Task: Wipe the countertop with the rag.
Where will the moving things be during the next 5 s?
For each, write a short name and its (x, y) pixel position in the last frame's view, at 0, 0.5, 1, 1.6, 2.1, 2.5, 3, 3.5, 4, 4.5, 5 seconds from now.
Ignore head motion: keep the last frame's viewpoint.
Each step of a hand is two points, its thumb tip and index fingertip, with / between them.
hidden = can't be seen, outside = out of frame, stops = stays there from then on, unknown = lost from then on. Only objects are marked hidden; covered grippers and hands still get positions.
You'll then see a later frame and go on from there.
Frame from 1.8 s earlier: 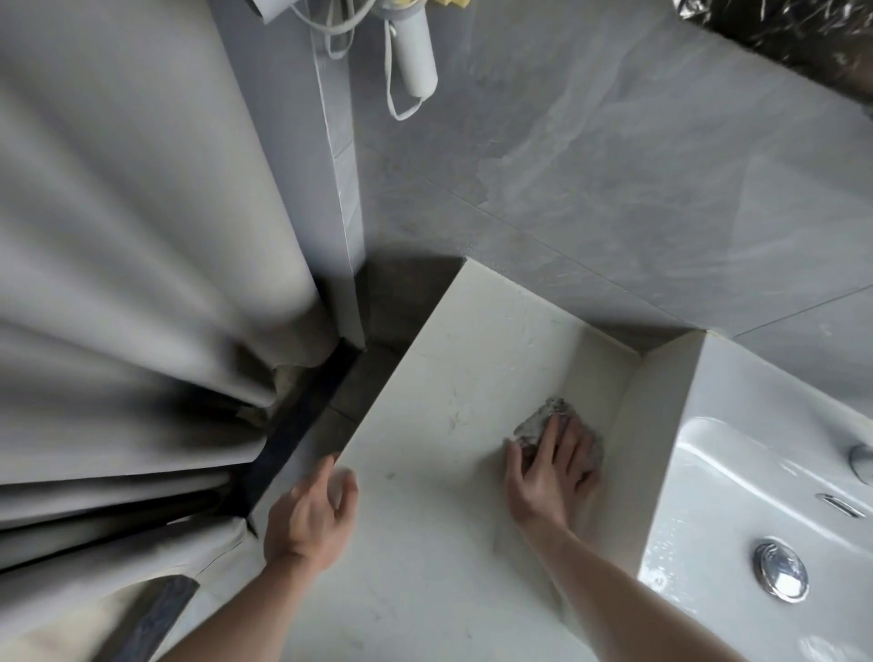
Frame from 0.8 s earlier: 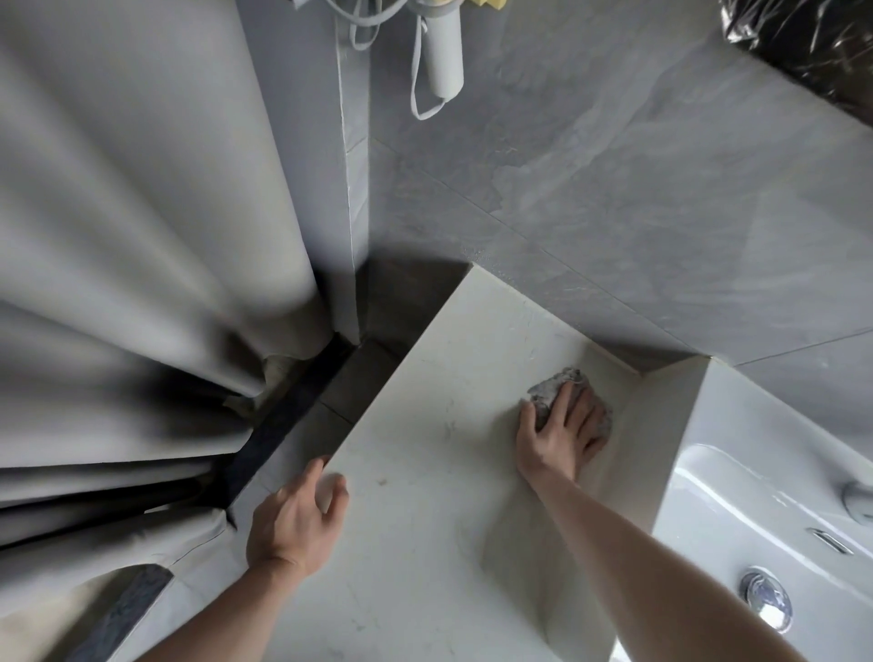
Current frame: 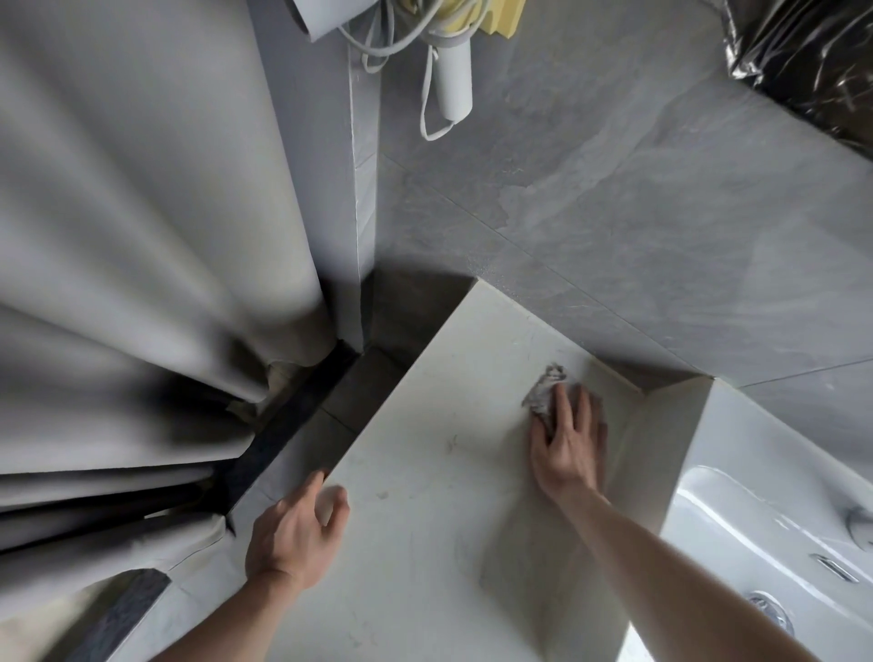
small gray rag: (550, 394) (524, 353) (533, 356) (545, 345) (459, 355) (593, 396) (554, 466) (456, 514) (510, 413) (653, 430) (603, 540)
right hand: (539, 421)/(562, 391) (498, 364)/(535, 346) (521, 375)/(544, 352) (515, 356)/(546, 349) (459, 380)/(463, 342) (570, 406)/(604, 392) (526, 479)/(569, 465) (429, 557)/(454, 501) (531, 456)/(511, 405) (631, 478)/(635, 464) (598, 572)/(609, 558)

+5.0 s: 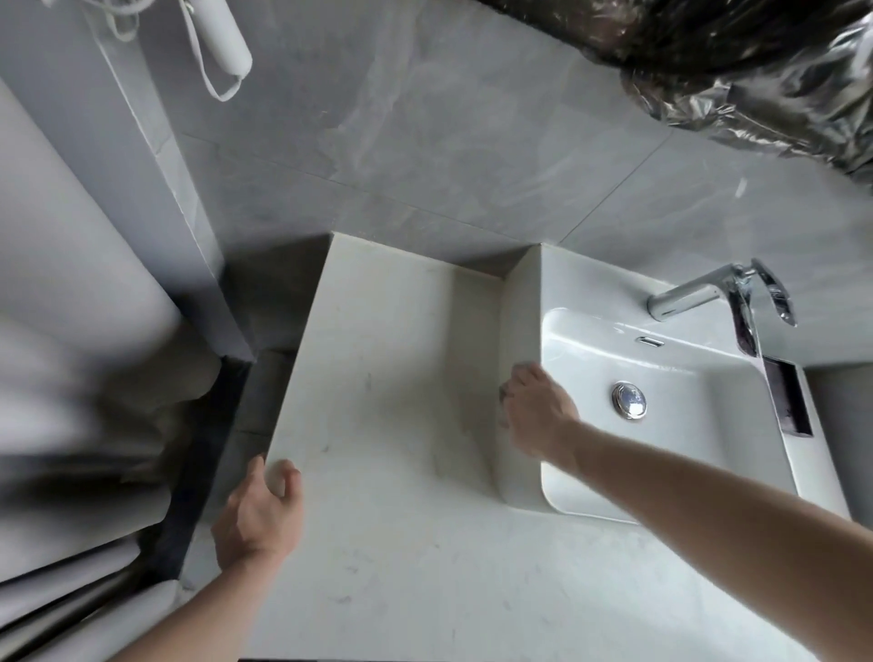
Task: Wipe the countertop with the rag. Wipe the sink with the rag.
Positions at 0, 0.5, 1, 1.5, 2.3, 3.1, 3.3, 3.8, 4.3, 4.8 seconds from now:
small gray rag: (510, 396) (504, 492) (565, 565) (632, 542) (731, 563) (697, 547) (728, 547) (801, 526) (796, 457) (773, 347)
left hand: (283, 465)/(264, 464) (284, 467)/(264, 472) (379, 457)/(371, 410) (545, 444)/(524, 413) (545, 450)/(548, 427) (545, 452)/(550, 429) (543, 451)/(545, 417) (541, 452)/(528, 425) (526, 447)/(507, 417) (509, 448)/(497, 428)
right hand: (514, 419)/(519, 407) (500, 522)/(506, 519) (566, 568)/(553, 570) (634, 558)/(636, 532) (746, 549)/(740, 532) (727, 523)/(704, 519) (751, 523)/(730, 519) (783, 539)/(781, 514) (786, 486)/(776, 446) (761, 370)/(757, 351)

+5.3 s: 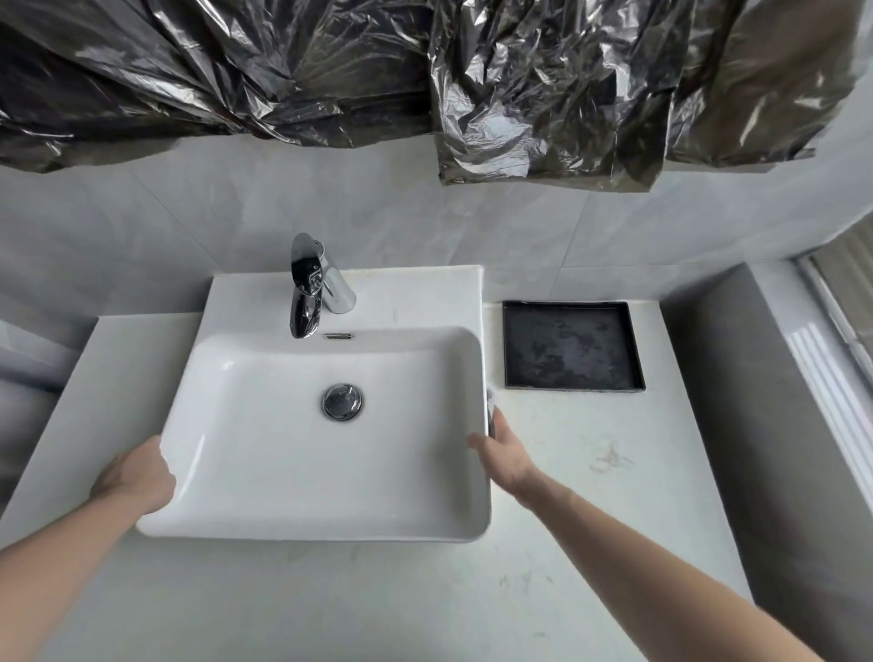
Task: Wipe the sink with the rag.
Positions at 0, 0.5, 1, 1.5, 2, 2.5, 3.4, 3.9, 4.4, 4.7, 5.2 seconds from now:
small gray rag: (491, 407) (490, 394) (492, 485) (474, 336) (408, 295) (443, 278) (317, 328) (239, 301) (240, 291) (234, 305) (182, 270)
left hand: (154, 474)/(159, 458) (156, 472)/(156, 459) (158, 471)/(161, 456) (156, 474)/(163, 458) (157, 476)/(162, 458) (156, 473)/(164, 450) (159, 470)/(174, 450) (162, 469)/(183, 443) (163, 464)/(177, 446) (158, 468)/(173, 456) (149, 472)/(179, 454)
right hand: (471, 448)/(470, 406) (467, 414)/(463, 392) (475, 510)/(468, 479) (464, 364)/(477, 336) (399, 335)/(390, 291) (428, 301)/(432, 269) (332, 367)/(314, 320) (234, 329)/(229, 294) (214, 322)/(231, 292) (259, 330)/(229, 303) (209, 287)/(180, 270)

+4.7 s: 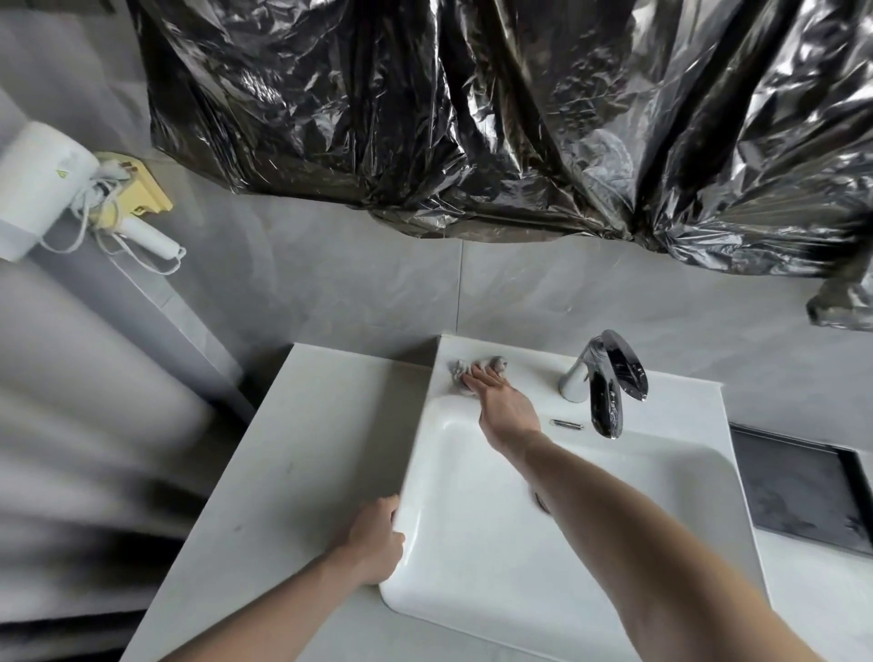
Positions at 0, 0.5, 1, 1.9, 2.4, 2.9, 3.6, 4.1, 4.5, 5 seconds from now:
small gray rag: (473, 371) (543, 354) (601, 358) (587, 374) (601, 436) (584, 411) (585, 426) (692, 470) (646, 449) (444, 417)
right hand: (496, 402)/(467, 368) (568, 377)/(539, 353) (614, 368)/(592, 345) (592, 412)/(583, 369) (609, 460)/(599, 429) (613, 415)/(586, 388) (620, 419)/(587, 403) (708, 464)/(681, 464) (641, 451)/(641, 428) (457, 420)/(453, 409)

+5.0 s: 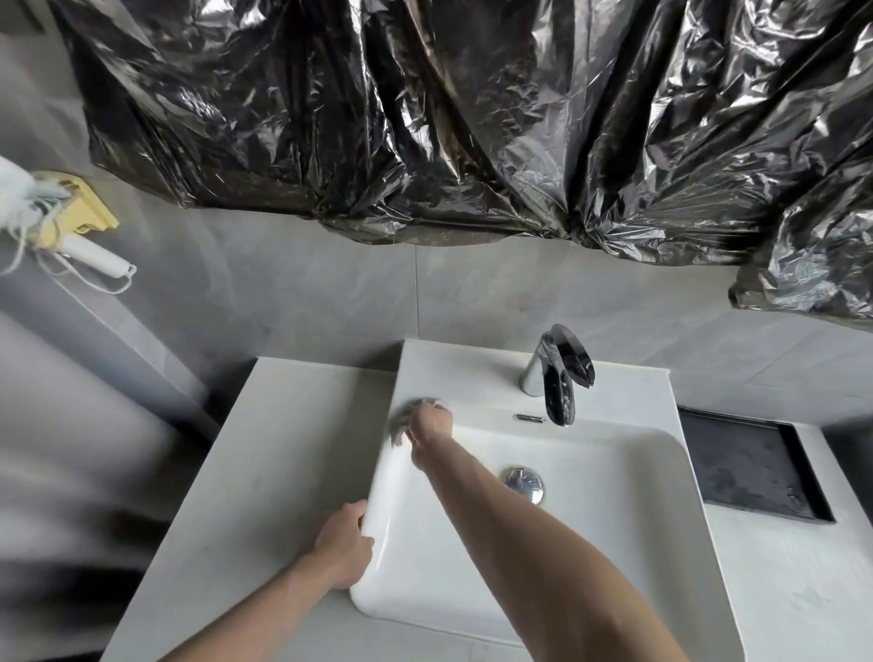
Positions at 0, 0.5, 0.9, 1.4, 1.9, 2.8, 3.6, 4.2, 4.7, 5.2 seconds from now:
small gray rag: (409, 419) (454, 428) (392, 451) (403, 598) (497, 615) (704, 655) (660, 453) (633, 445) (533, 438) (610, 435)
left hand: (369, 537)/(380, 523) (366, 534)/(379, 515) (368, 536)/(377, 525) (363, 544)/(375, 534) (360, 544)/(371, 543) (360, 542)/(373, 534) (362, 538)/(372, 522) (362, 541)/(368, 528) (361, 538)/(367, 533) (363, 536)/(371, 527)
right hand: (422, 422)/(417, 411) (458, 417)/(456, 412) (394, 480)/(379, 437) (433, 611)/(398, 601) (496, 636)/(500, 653) outside (677, 477)/(653, 462) (628, 460)/(617, 446) (541, 434)/(540, 426) (623, 438)/(630, 434)

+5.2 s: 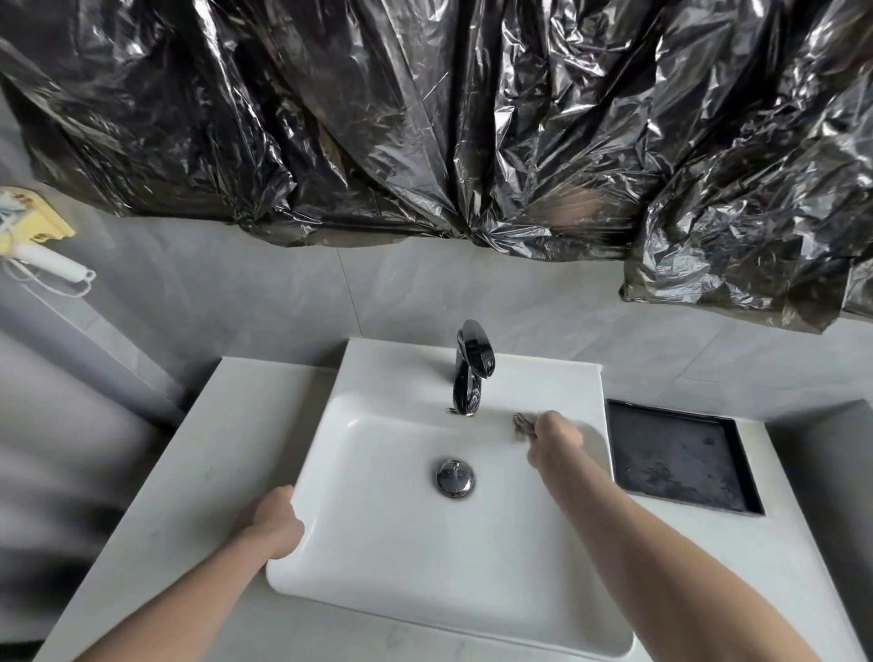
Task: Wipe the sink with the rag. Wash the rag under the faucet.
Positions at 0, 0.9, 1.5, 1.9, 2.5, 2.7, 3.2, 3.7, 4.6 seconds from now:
small gray rag: (527, 426) (542, 373) (511, 412) (536, 479) (558, 450) (548, 455) (561, 491) (564, 504) (541, 491)
left hand: (286, 520)/(298, 513) (282, 519)/(290, 517) (282, 525)/(289, 519) (301, 516)/(298, 477) (480, 369)/(484, 381) (480, 362)/(484, 371) (479, 357)/(483, 366) (480, 353)/(482, 358) (481, 348)/(486, 362)
right hand: (541, 430)/(543, 424) (541, 413)/(530, 375) (533, 441)/(491, 411) (560, 492)/(537, 493) (568, 443)/(568, 463) (568, 441)/(561, 470) (557, 456)/(551, 472) (544, 461)/(557, 476) (551, 437)/(581, 480)

